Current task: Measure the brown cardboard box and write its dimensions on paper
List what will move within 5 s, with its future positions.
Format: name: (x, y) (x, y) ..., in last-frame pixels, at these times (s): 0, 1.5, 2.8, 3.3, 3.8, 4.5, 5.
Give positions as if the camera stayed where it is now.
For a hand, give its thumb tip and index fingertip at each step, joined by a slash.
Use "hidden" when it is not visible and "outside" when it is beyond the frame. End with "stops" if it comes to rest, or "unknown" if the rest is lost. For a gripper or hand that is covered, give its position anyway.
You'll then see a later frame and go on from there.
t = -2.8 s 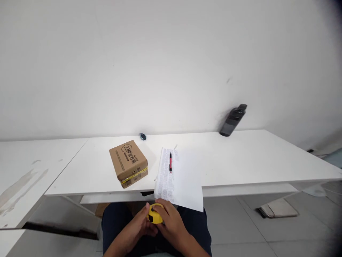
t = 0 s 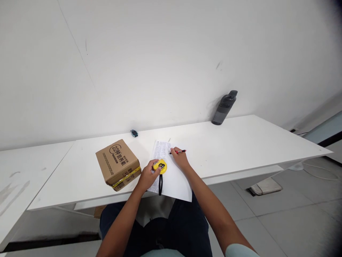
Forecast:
yellow tape measure: (160, 167) (160, 167) (126, 197) (156, 143) (136, 157) (142, 162) (136, 159)
red and black pen: (178, 152) (180, 151) (158, 167) stops
brown cardboard box with yellow tape: (119, 165) (119, 165) (119, 165) (119, 165) (108, 175) (69, 208) (69, 208)
left hand: (159, 168)/(158, 160) (159, 167)/(158, 161) (119, 201)/(122, 210) (62, 199)/(60, 212) (97, 183)/(99, 179) (90, 192)/(90, 200) (98, 182)/(91, 182)
right hand: (172, 148)/(175, 155) (175, 148)/(178, 155) (122, 214)/(122, 184) (152, 143)/(158, 137) (133, 160)/(136, 150) (142, 167)/(146, 149) (136, 163)/(137, 149)

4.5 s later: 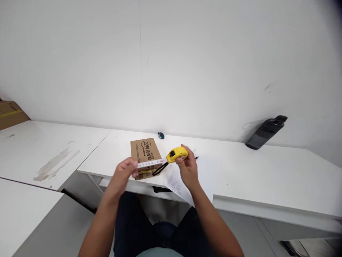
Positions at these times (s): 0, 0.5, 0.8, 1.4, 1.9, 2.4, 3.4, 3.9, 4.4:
yellow tape measure: (177, 154) (167, 152) (168, 154) (158, 201) (155, 168) (174, 177) (171, 182) (166, 189) (169, 199)
left hand: (138, 162)/(134, 169) (135, 160)/(129, 159) (134, 160)/(129, 165) (145, 134)/(142, 137) (145, 139)/(142, 142) (166, 159)/(162, 161) (121, 161)/(126, 160) (153, 177)/(146, 178) (151, 127)/(146, 133)
right hand: (178, 158)/(181, 145) (167, 155)/(169, 145) (166, 157)/(169, 147) (154, 200)/(156, 189) (152, 166)/(153, 157) (171, 180)/(177, 171) (169, 187)/(173, 173) (167, 193)/(170, 182) (165, 202)/(174, 196)

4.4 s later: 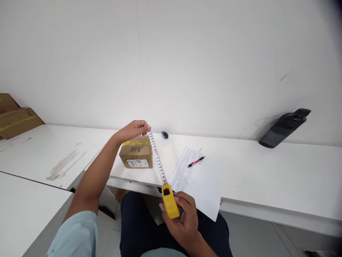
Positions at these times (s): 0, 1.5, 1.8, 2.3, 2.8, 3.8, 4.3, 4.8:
yellow tape measure: (170, 201) (174, 164) (171, 214) (171, 180) (175, 165) stops
red and black pen: (196, 161) (196, 161) (196, 161) (196, 161) (204, 150) (212, 158) stops
right hand: (166, 205)/(175, 199) (175, 172)/(175, 159) (175, 227)/(173, 211) (198, 171)/(192, 163) (203, 152)/(200, 151) (204, 153)/(206, 161) (205, 153)/(208, 161) (206, 154)/(210, 162)

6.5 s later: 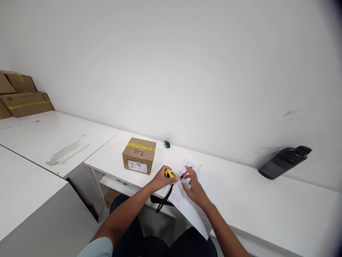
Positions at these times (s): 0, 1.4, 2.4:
yellow tape measure: (170, 175) (163, 156) (145, 163)
left hand: (177, 180)/(171, 171) (130, 152)/(124, 156) (148, 139)/(144, 143)
right hand: (184, 181)/(185, 167) (163, 161)/(166, 153) (141, 164)/(147, 155)

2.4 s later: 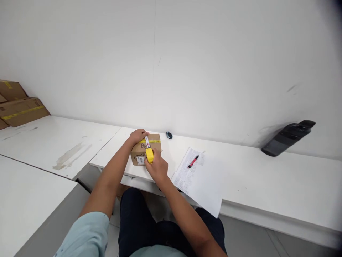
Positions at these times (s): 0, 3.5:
yellow tape measure: (150, 155) (200, 128)
left hand: (149, 131)/(146, 136) (120, 148)/(115, 155)
right hand: (147, 156)/(151, 147) (206, 124)/(203, 132)

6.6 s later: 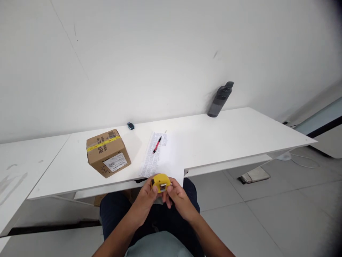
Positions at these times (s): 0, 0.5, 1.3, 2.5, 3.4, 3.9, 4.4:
yellow tape measure: (161, 183) (154, 161) (158, 164) stops
red and black pen: (157, 144) (154, 145) (172, 143) (174, 143) (174, 142) (175, 142) (167, 149)
right hand: (169, 187)/(161, 182) (162, 141)/(160, 140) (164, 140)/(167, 146) (165, 141)/(168, 145) (166, 140)/(170, 145) (167, 140)/(171, 145) (166, 144)/(165, 141)

